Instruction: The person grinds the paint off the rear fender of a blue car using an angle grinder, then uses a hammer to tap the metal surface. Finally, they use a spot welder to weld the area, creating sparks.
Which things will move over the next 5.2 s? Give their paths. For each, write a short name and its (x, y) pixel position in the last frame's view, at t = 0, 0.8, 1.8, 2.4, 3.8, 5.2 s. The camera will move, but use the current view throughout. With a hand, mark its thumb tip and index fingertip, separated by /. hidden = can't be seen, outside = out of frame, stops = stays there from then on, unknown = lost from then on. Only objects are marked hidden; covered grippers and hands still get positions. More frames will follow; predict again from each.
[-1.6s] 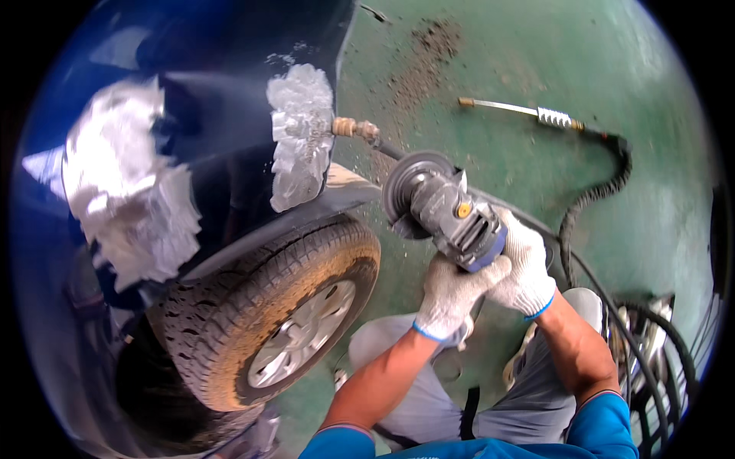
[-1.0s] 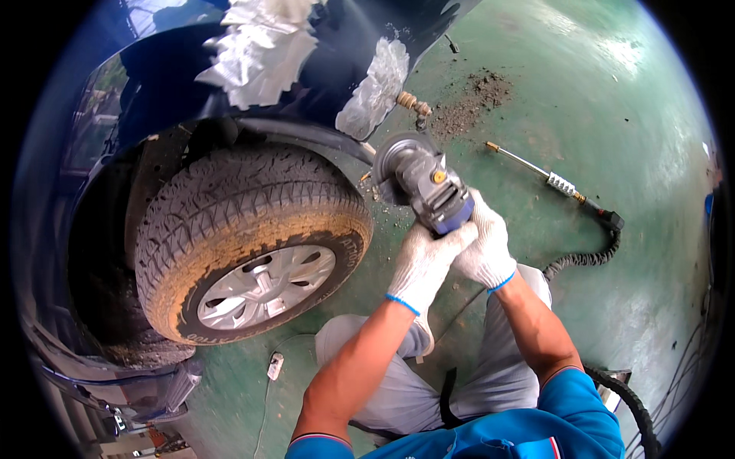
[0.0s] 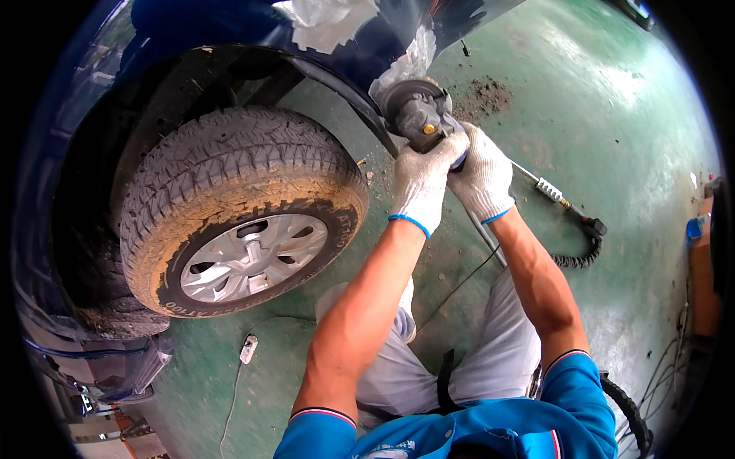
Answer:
blue and grey angle grinder: (432, 135) (433, 130) (440, 134) (444, 129) (437, 133) (450, 109)
left hand: (462, 138)/(452, 131) (461, 131)/(455, 134) (465, 135)/(455, 144) (472, 131)/(460, 136) (452, 141)/(444, 125) (473, 128)/(451, 107)
right hand: (445, 165)/(458, 125) (443, 165)/(458, 125) (438, 173)/(458, 137) (440, 163)/(464, 129) (449, 159)/(460, 122) (440, 136)/(463, 123)

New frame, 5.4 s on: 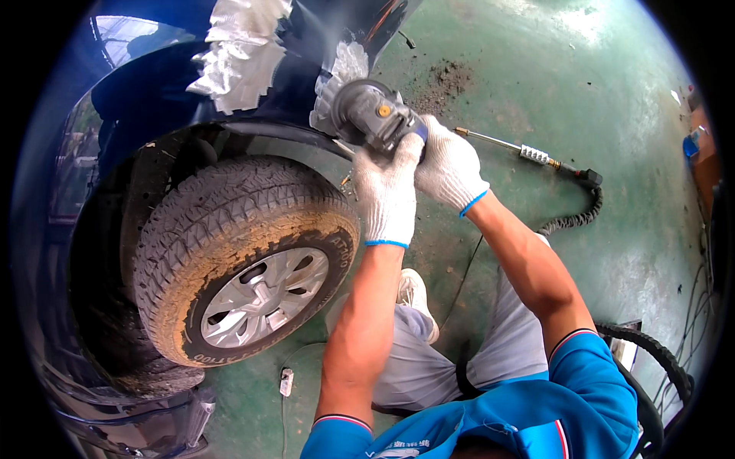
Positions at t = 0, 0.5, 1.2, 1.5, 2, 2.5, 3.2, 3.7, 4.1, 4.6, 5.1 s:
blue and grey angle grinder: (393, 125) (416, 130) (382, 143) (383, 145) (385, 148) (387, 144) (397, 159) (389, 131) (393, 118) (392, 119) (397, 126)
left hand: (418, 136)/(401, 125) (435, 148)/(421, 134) (404, 181)/(355, 158) (404, 179)/(358, 155) (403, 179)/(357, 157) (402, 172)/(360, 153) (412, 181)/(392, 167) (417, 138)/(404, 131) (418, 126)/(409, 123) (417, 126)/(408, 121) (418, 133)/(413, 130)
right hand: (396, 154)/(414, 131) (412, 159)/(434, 138) (371, 187)/(367, 174) (371, 187)/(368, 173) (371, 183)/(368, 175) (374, 177)/(372, 171) (388, 184)/(391, 169) (397, 163)/(417, 146) (401, 154)/(421, 139) (399, 149)/(420, 136) (407, 159)/(427, 144)

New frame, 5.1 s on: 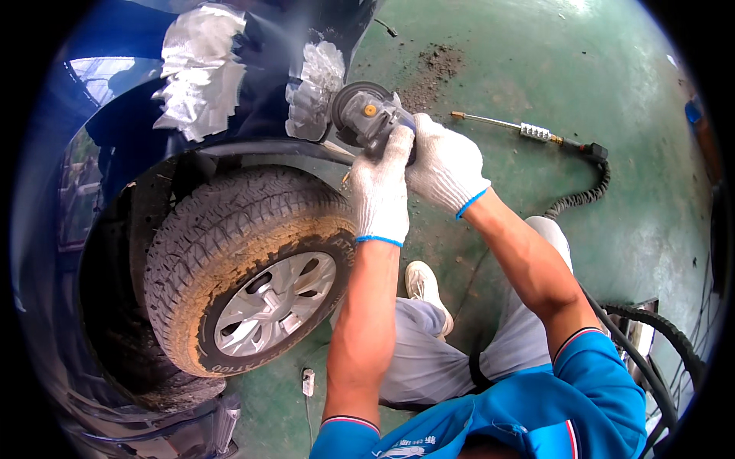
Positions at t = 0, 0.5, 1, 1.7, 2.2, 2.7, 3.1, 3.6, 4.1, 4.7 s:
blue and grey angle grinder: (382, 123) (379, 122) (374, 121) (379, 166) (380, 151) (376, 145) (380, 139) (380, 135) (397, 159) (408, 198)
left hand: (403, 129)/(400, 125) (399, 129)/(396, 122) (397, 130)/(393, 125) (410, 202)/(349, 184) (406, 184)/(349, 165) (396, 175)/(353, 161) (397, 173)/(355, 157) (394, 168)/(355, 150) (413, 201)/(376, 178) (391, 209)/(416, 214)
right hand: (398, 155)/(418, 138) (395, 154)/(416, 134) (391, 152)/(412, 134) (376, 208)/(371, 196) (373, 190)/(367, 178) (365, 179)/(362, 172) (369, 172)/(363, 169) (369, 162)/(363, 159) (393, 191)/(384, 182) (382, 228)/(412, 221)

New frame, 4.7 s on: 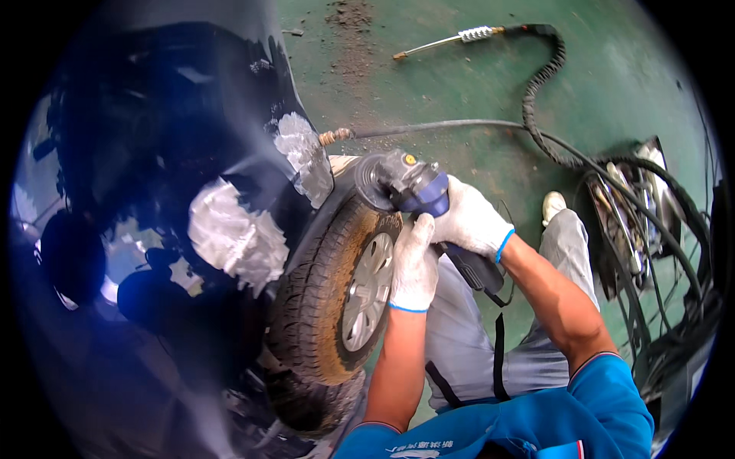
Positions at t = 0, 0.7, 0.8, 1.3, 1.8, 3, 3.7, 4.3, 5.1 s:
blue and grey angle grinder: (424, 193) (378, 201) (363, 209) (351, 194) (356, 179) (368, 197) (355, 164) (364, 158) (363, 168)
left hand: (422, 218)/(434, 198) (389, 217)/(400, 199) (376, 220)/(389, 207) (364, 195)/(378, 193) (363, 180)/(374, 183) (377, 192)/(391, 195) (379, 186)/(377, 173) (375, 178)/(379, 169) (364, 180)/(381, 176)
right hand: (421, 227)/(433, 200) (381, 238)/(407, 213) (369, 252)/(394, 223) (351, 229)/(347, 204) (351, 215)/(353, 194) (373, 239)/(371, 221) (354, 200)/(353, 187) (365, 188)/(366, 196) (364, 200)/(371, 210)

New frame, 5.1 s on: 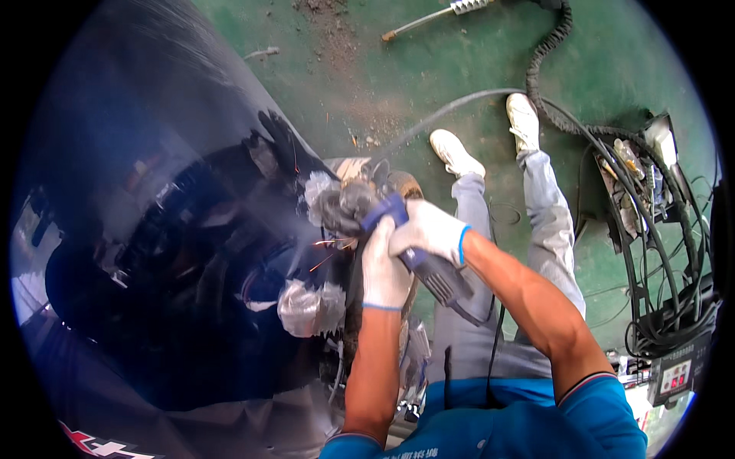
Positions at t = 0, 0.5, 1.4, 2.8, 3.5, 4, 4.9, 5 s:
blue and grey angle grinder: (385, 213) (389, 236) (407, 233) (374, 219) (372, 203) (394, 230) (366, 196) (367, 197)
left hand: (389, 229)/(401, 214) (393, 246)/(405, 228) (409, 243)/(425, 227) (376, 235)/(392, 218) (376, 220)/(400, 190) (401, 239)/(414, 223) (359, 204)/(373, 195) (359, 209)/(372, 199)
right hand: (393, 250)/(398, 244) (401, 272)/(405, 240) (419, 267)/(435, 242) (386, 259)/(391, 232) (392, 235)/(408, 211) (407, 268)/(416, 242) (369, 231)/(370, 230) (369, 234)/(369, 231)

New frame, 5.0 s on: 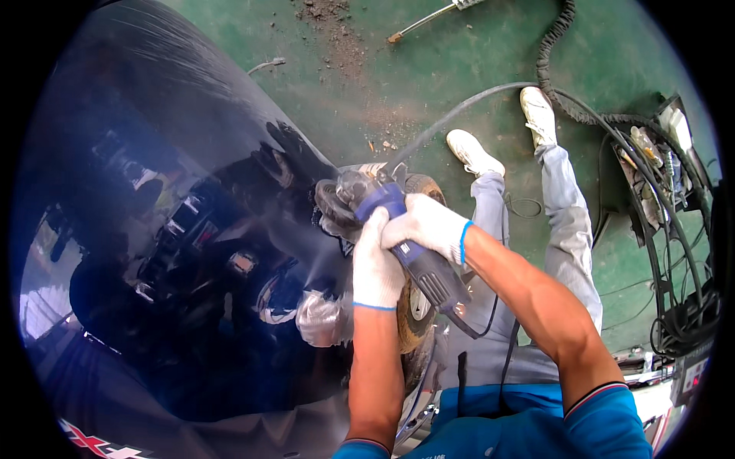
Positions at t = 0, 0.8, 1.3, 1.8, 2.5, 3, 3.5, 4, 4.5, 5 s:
blue and grey angle grinder: (382, 204) (382, 210) (367, 186) (366, 196) (374, 211) (370, 195) (389, 216) (406, 243) (389, 216) (477, 261)
left hand: (375, 217)/(389, 206) (390, 223)/(405, 200) (375, 198)/(398, 173) (376, 206)/(394, 180) (385, 226)/(402, 193) (376, 201)/(401, 176) (394, 224)/(411, 202) (410, 250)/(420, 233) (383, 224)/(398, 211) (375, 359)/(333, 340)
right hand: (386, 243)/(387, 240) (399, 239)/(415, 216) (392, 215)/(406, 190) (394, 225)/(404, 198) (402, 237)/(414, 209) (395, 224)/(407, 200) (412, 249)/(422, 227) (419, 277)/(420, 254) (394, 252)/(393, 241) (473, 299)/(460, 264)

